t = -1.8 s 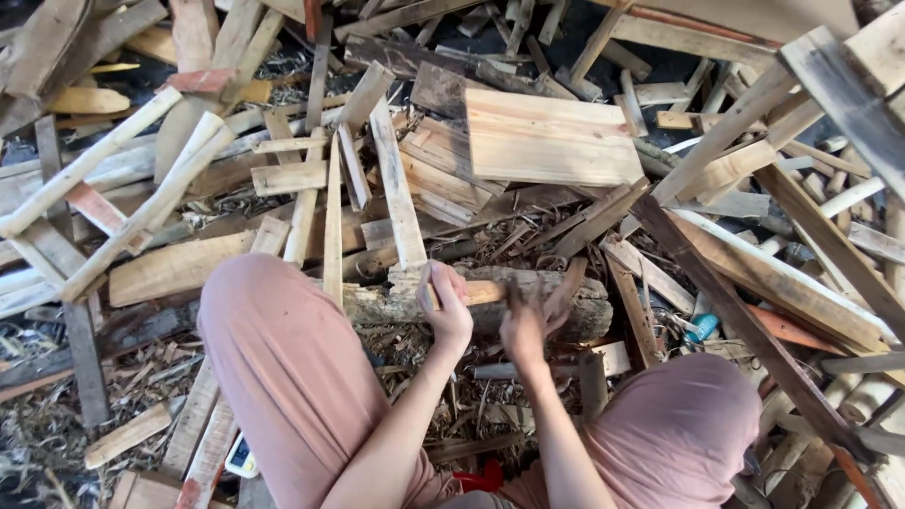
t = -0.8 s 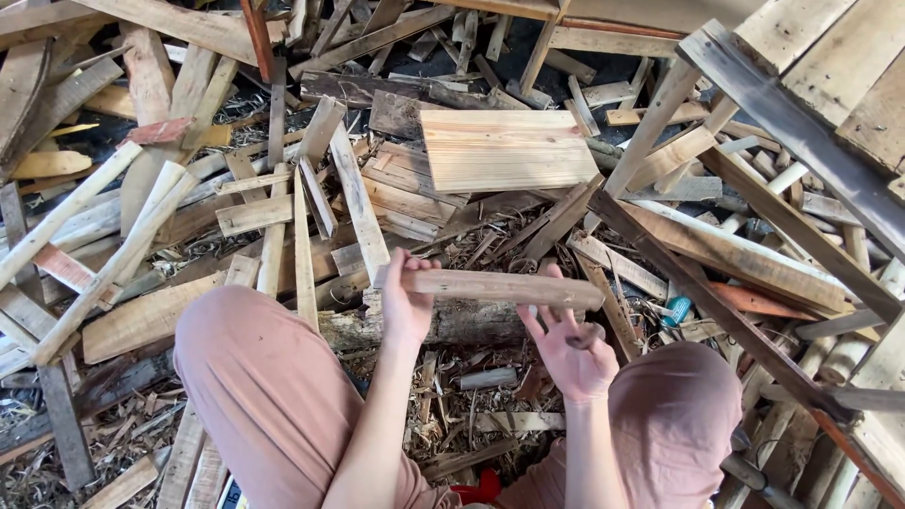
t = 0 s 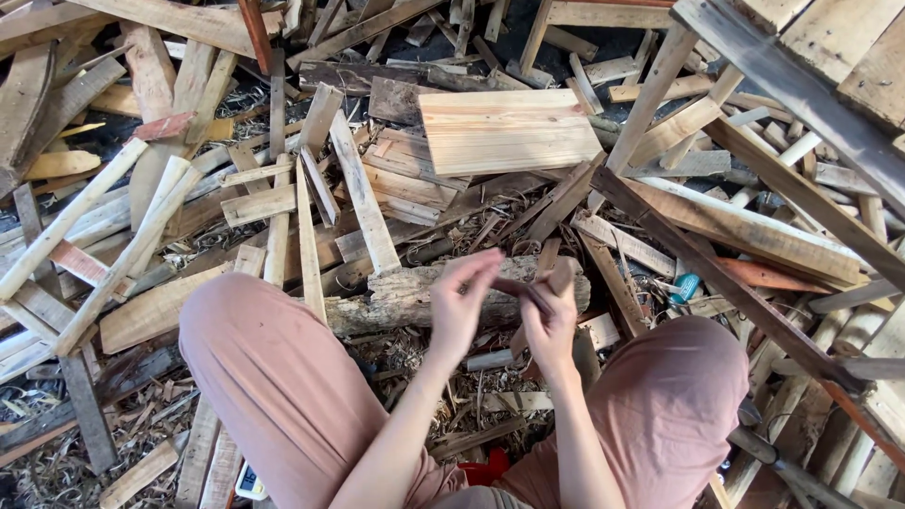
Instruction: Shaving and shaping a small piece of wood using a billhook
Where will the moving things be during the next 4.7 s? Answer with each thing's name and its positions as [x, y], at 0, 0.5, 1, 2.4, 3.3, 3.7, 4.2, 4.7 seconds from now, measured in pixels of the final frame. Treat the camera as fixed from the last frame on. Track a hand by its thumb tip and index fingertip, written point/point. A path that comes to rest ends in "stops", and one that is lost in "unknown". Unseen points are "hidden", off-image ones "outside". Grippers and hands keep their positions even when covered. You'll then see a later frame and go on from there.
small flat wooden slat: [557, 281] [526, 280] [545, 274] [478, 280] [453, 285] [449, 279] [464, 275] [456, 276]
dark brown sandpaper piece: [515, 288] [508, 298] [508, 282] [513, 281] [478, 295] [482, 289] [497, 285] [492, 284]
left hand: [495, 267]/[498, 255] [515, 289]/[518, 287] [439, 244]/[443, 254] [458, 246]/[456, 246] [423, 254]/[422, 253] [415, 255]/[417, 257] [427, 254]/[429, 256] [424, 256]/[419, 259]
right hand: [523, 298]/[515, 299] [489, 309]/[498, 306] [512, 295]/[511, 298] [530, 291]/[517, 274] [458, 326]/[473, 276] [467, 324]/[478, 278] [486, 309]/[497, 276] [476, 305]/[489, 270]

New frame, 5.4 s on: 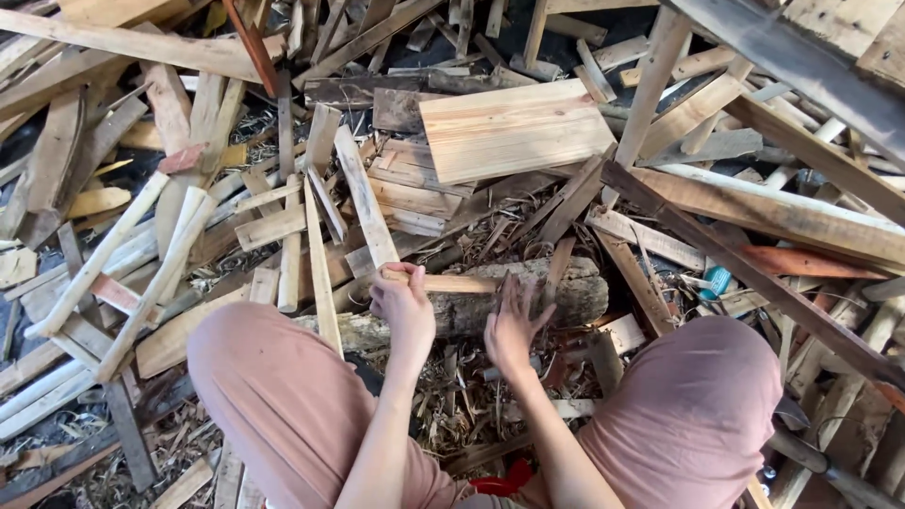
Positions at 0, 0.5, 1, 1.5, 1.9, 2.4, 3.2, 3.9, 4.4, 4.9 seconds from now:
small flat wooden slat: [450, 283] [442, 289] [437, 282] [456, 276] [457, 274] [467, 279] [458, 274] [449, 284] [473, 279] [471, 274]
dark brown sandpaper piece: [502, 287] [504, 285] [505, 283] [507, 281] [511, 277] [497, 274] [469, 268] [464, 271] [531, 282] [523, 289]
left hand: [420, 269]/[400, 269] [418, 271]/[395, 282] [403, 268]/[386, 270] [421, 262]/[413, 263] [417, 265]/[410, 266] [447, 277]/[447, 278] [446, 273]/[452, 267] [451, 274]/[450, 276] [448, 274]/[443, 276] [448, 266]/[441, 266]
right hand: [490, 315]/[498, 274] [466, 315]/[467, 269] [449, 314]/[444, 272] [494, 301]/[495, 266] [497, 291]/[503, 260] [486, 289]/[476, 255] [480, 297]/[474, 260] [478, 300]/[469, 259] [516, 295]/[519, 265] [515, 301]/[523, 267]

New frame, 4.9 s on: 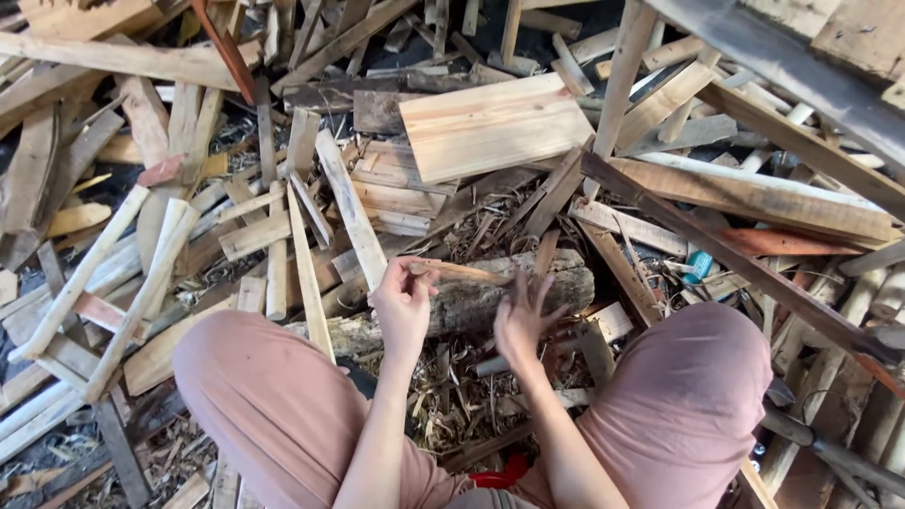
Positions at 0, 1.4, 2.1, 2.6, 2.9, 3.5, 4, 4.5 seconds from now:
small flat wooden slat: [458, 271] [425, 284] [442, 289] [452, 291] [449, 294] [448, 293] [456, 287] [464, 290]
dark brown sandpaper piece: [512, 284] [445, 269] [435, 281] [504, 287] [484, 285] hidden hidden [509, 291]
left hand: [434, 264]/[427, 265] [423, 275]/[419, 277] [414, 282]/[415, 283] [422, 286]/[422, 288] [427, 290]/[428, 285] [437, 300]/[444, 280] [439, 298]/[434, 299] [443, 293]/[444, 299]
right hand: [504, 296]/[511, 263] [455, 323]/[449, 271] [446, 331]/[439, 283] [488, 310]/[492, 277] [475, 308]/[473, 268] [470, 308]/[462, 268] [486, 303]/[479, 264] [503, 299]/[493, 269]

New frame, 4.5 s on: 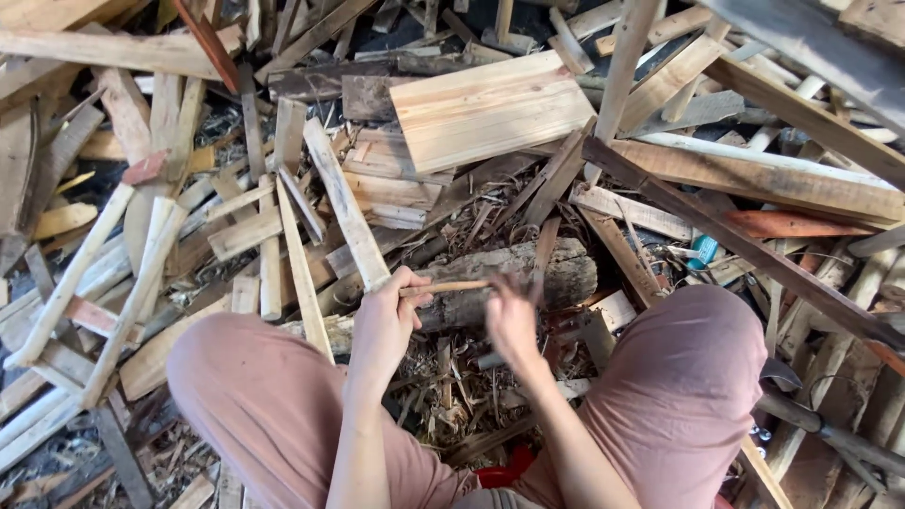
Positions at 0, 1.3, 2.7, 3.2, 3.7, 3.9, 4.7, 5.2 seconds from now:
small flat wooden slat: [448, 287] [437, 284] [439, 287] [414, 287] [434, 282] [421, 282] [445, 282] [438, 280]
dark brown sandpaper piece: [498, 284] [454, 262] [480, 273] [430, 270] [490, 277] [439, 267] [492, 274] [491, 268]
left hand: [427, 291]/[429, 297] [423, 287]/[423, 291] [420, 288]/[413, 303] [411, 284]/[400, 295] [407, 274]/[400, 287] [409, 274]/[403, 289] [426, 261]/[408, 285] [414, 258]/[406, 292]
right hand: [492, 293]/[481, 263] [465, 290]/[451, 254] [474, 292]/[466, 254] [445, 303]/[429, 265] [469, 297]/[470, 258] [447, 303]/[441, 264] [481, 299]/[488, 267] [480, 292]/[483, 255]

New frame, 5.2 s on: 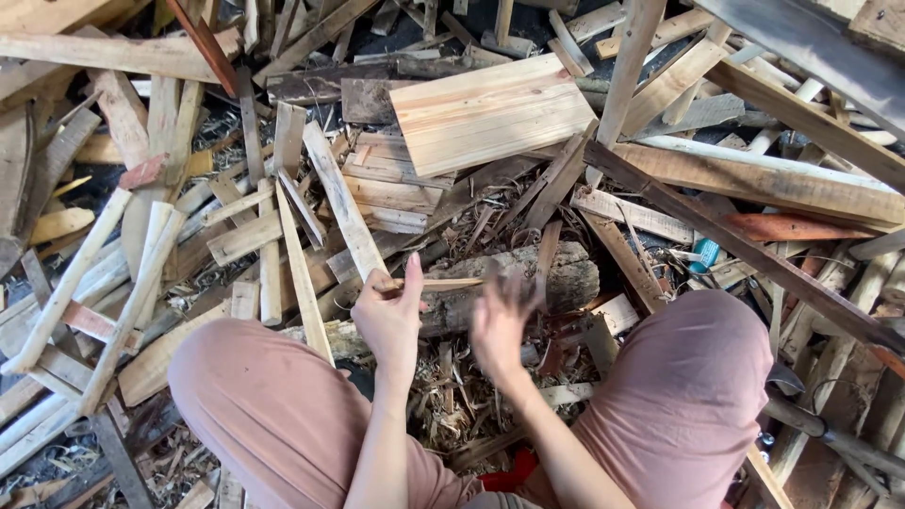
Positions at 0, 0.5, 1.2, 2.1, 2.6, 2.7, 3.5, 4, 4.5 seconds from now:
small flat wooden slat: [440, 284] [421, 280] [423, 287] [431, 285] [409, 278] [432, 288] [436, 330] [527, 264] [594, 217]
dark brown sandpaper piece: [492, 271] [428, 267] [443, 272] [466, 279] [431, 268] [482, 287] hidden hidden hidden
left hand: [416, 262]/[407, 296] [404, 261]/[400, 294] [408, 265]/[404, 292] [406, 261]/[401, 271] [412, 263]/[408, 272] [410, 263]/[406, 272] [310, 303]/[322, 306] [452, 288]/[486, 291] [578, 275]/[571, 255]
right hand: [481, 296]/[484, 258] [447, 307]/[433, 263] [462, 308]/[444, 268] [462, 311]/[460, 271] [442, 316]/[434, 272] [471, 310]/[470, 267] [549, 296]/[468, 299] [537, 311]/[530, 298] [594, 287]/[630, 256]

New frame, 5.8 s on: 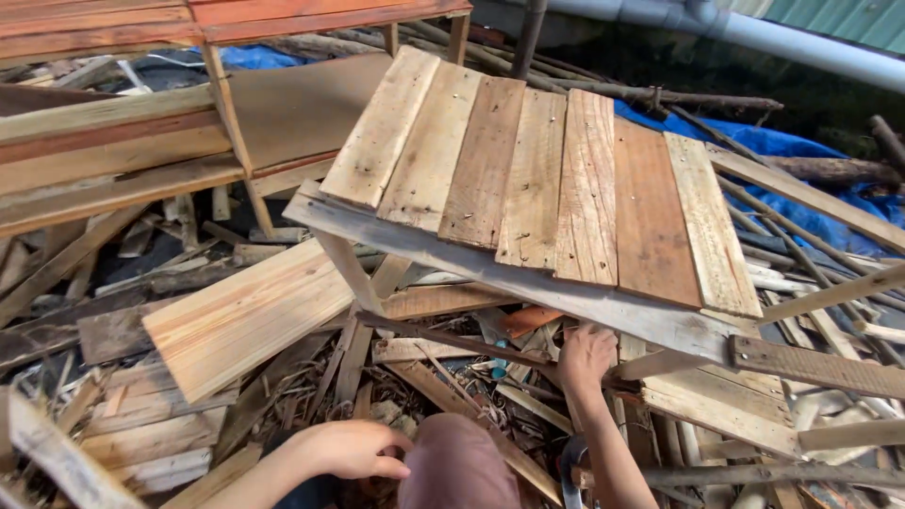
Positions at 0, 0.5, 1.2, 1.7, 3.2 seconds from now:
small flat wooden slat: hidden hidden [564, 340] [569, 344] [611, 353]
left hand: [399, 476]/[401, 454] [370, 429]/[383, 424] [305, 415]/[331, 416] [302, 426]/[328, 420] [354, 423]/[355, 402]
right hand: [582, 333]/[588, 335] [566, 327]/[573, 326] [569, 356]/[575, 355] [582, 384]/[586, 382] outside/[757, 497]

